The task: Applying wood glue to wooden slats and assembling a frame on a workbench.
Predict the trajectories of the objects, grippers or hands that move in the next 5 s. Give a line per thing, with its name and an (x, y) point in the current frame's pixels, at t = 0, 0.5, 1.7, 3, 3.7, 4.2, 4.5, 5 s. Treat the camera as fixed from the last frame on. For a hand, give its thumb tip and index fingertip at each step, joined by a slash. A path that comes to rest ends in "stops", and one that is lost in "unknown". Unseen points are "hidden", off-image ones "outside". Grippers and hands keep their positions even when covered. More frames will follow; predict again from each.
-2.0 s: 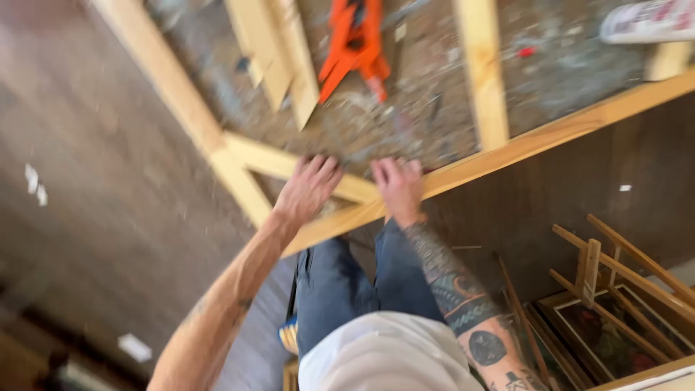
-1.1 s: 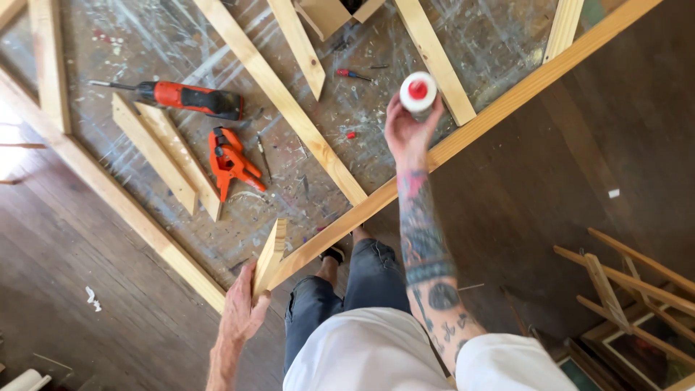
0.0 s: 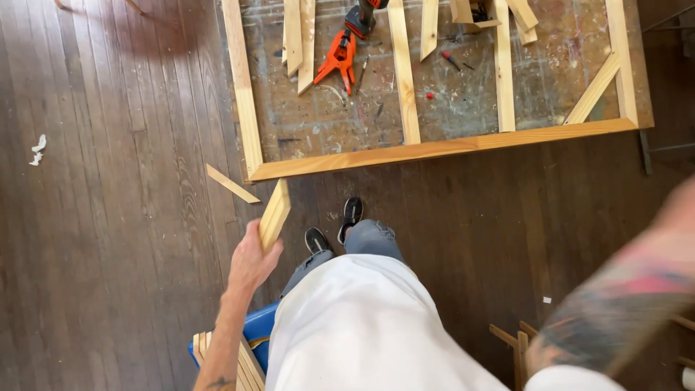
mitered wooden slat: (270, 223) (296, 152) (306, 134) stops
white glue bottle with red nozzle: (562, 148) (459, 203) (408, 101) (415, 108) (403, 137) (404, 131) (408, 132) (412, 137)
long black screw: hidden hidden hidden (469, 47) (456, 82) (474, 82) (470, 94) (470, 93)
left hand: (286, 241)/(268, 225) (313, 160)/(314, 142) (435, 96)/(410, 84) (436, 78)/(439, 80) (422, 106)/(422, 105) (417, 91)/(415, 93) (424, 93)/(419, 88) (428, 96)/(422, 93)

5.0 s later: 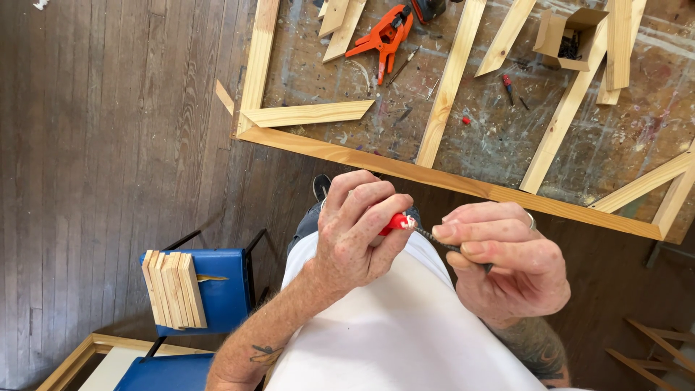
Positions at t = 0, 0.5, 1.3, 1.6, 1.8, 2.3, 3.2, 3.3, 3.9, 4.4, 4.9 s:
white glue bottle with red nozzle: (379, 232) (381, 231) (391, 240) (395, 239) (397, 238) (388, 228) (435, 174) (440, 164) (456, 138) (419, 219) (383, 291)
long black screw: (452, 248) (449, 247) (462, 262) (460, 259) (453, 264) (497, 233) hidden hidden hidden hidden hidden
left hand: (407, 216)/(406, 201) (408, 216)/(406, 210) (423, 232)/(417, 219) (424, 230)/(420, 219) (426, 227)/(421, 219) (426, 214)/(421, 218) (473, 173)/(457, 182) (474, 163)/(455, 174) (489, 130)/(474, 151) (430, 233)/(428, 219) (350, 347)/(344, 341)
right hand: (453, 257)/(471, 250) (445, 257)/(462, 251) (462, 276)/(484, 266) (455, 270)/(479, 262) (441, 270)/(474, 270) (502, 240)/(519, 237) (573, 125)/(573, 127) (587, 84)/(595, 79) (554, 74)/(555, 54) (396, 244)/(408, 191) (356, 303)/(379, 267)

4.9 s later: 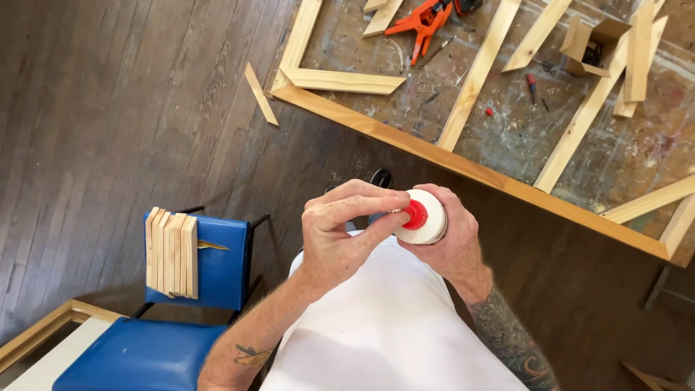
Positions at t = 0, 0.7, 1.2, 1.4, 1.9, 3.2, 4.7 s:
white glue bottle with red nozzle: (420, 218) (404, 246) (396, 243) (397, 242) (401, 250) (415, 262) (570, 122)
left hand: (409, 218)/(407, 205) (381, 235)/(383, 228) (314, 233)/(345, 215) (371, 251)/(363, 201) (379, 260)/(349, 195) (409, 257)/(368, 154) (504, 118)/(466, 62)
right hand: (390, 231)/(421, 192) (384, 255)/(407, 215) (379, 249)/(403, 211) (379, 251)/(406, 213) (381, 247)/(409, 218) (387, 282)/(391, 249) (520, 144)/(547, 120)

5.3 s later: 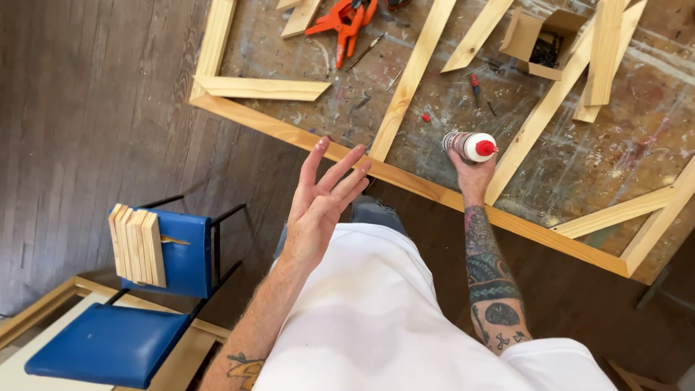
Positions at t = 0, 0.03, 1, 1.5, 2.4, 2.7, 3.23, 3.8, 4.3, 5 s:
white glue bottle with red nozzle: (468, 146) (468, 146) (468, 152) (468, 152) (468, 152) (468, 152) (446, 177) (320, 317) (243, 364) (198, 367)
left hand: (336, 196)/(327, 138) (332, 197)/(324, 140) (103, 371)/(159, 295) (170, 316)/(188, 275) (206, 294)/(213, 305) (250, 268)/(258, 284) (430, 241)/(413, 185) (390, 310)/(390, 282) (316, 342)/(304, 321) (247, 315)/(233, 301)
right hand: (448, 155)/(481, 139) (449, 162)/(479, 146) (102, 331)/(94, 281) (115, 297)/(94, 268) (318, 224)/(332, 195) (466, 160)/(505, 153) (449, 198)/(456, 188) (403, 333)/(413, 330) (354, 359)/(358, 347) (254, 308)/(266, 321)

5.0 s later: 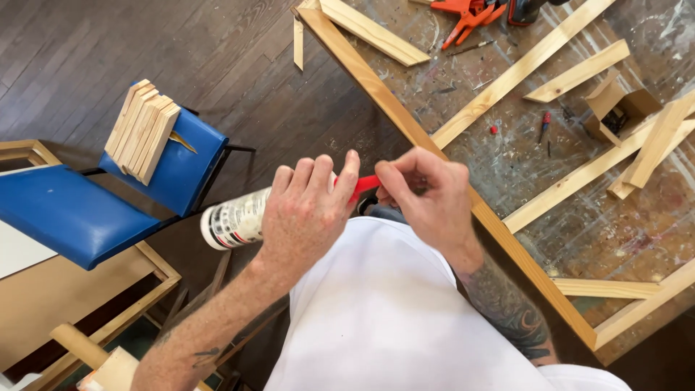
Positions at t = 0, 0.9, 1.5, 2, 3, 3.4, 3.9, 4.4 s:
white glue bottle with red nozzle: (271, 212) (255, 211) (288, 225) (292, 265) (287, 273) (282, 272) (282, 274) (280, 267)
left hand: (351, 180)/(355, 156) (327, 182)/(327, 154) (346, 219)/(347, 176) (351, 233)/(362, 231) (344, 224)/(363, 226) (334, 221)/(360, 222) (340, 217)/(364, 226) (336, 223)/(362, 228)
right hand: (381, 166)/(386, 184) (353, 181)/(345, 183) (366, 179)/(362, 185) (359, 191)/(354, 184) (362, 172)/(358, 172) (354, 182)/(355, 154) (352, 162)/(352, 167) (361, 158)/(348, 151)

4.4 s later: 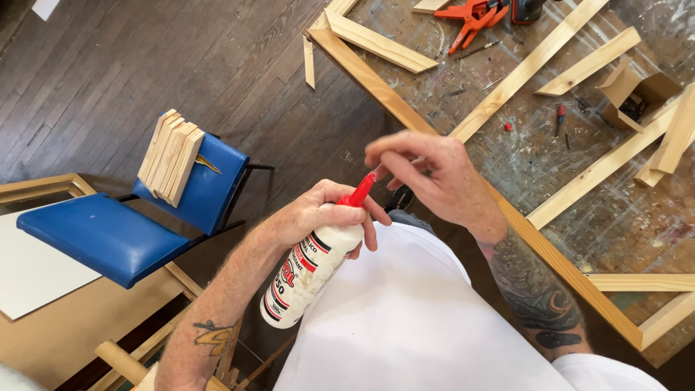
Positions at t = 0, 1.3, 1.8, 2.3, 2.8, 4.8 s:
mitered wooden slat: (380, 45) (380, 45) (380, 45) (380, 45) (380, 45) (372, 57)
white glue bottle with red nozzle: (309, 267) (310, 275) (314, 276) (312, 275) (332, 217) hidden
left hand: (360, 221)/(384, 226) (352, 211)/(379, 225) (362, 223)/(384, 228) (366, 217)/(377, 224) (365, 202)/(353, 188) (386, 78)/(400, 62)
right hand: (380, 159)/(367, 153) (356, 156)/(355, 168) (377, 172)/(362, 172) (387, 162)/(380, 167) (365, 189)/(360, 166) unknown

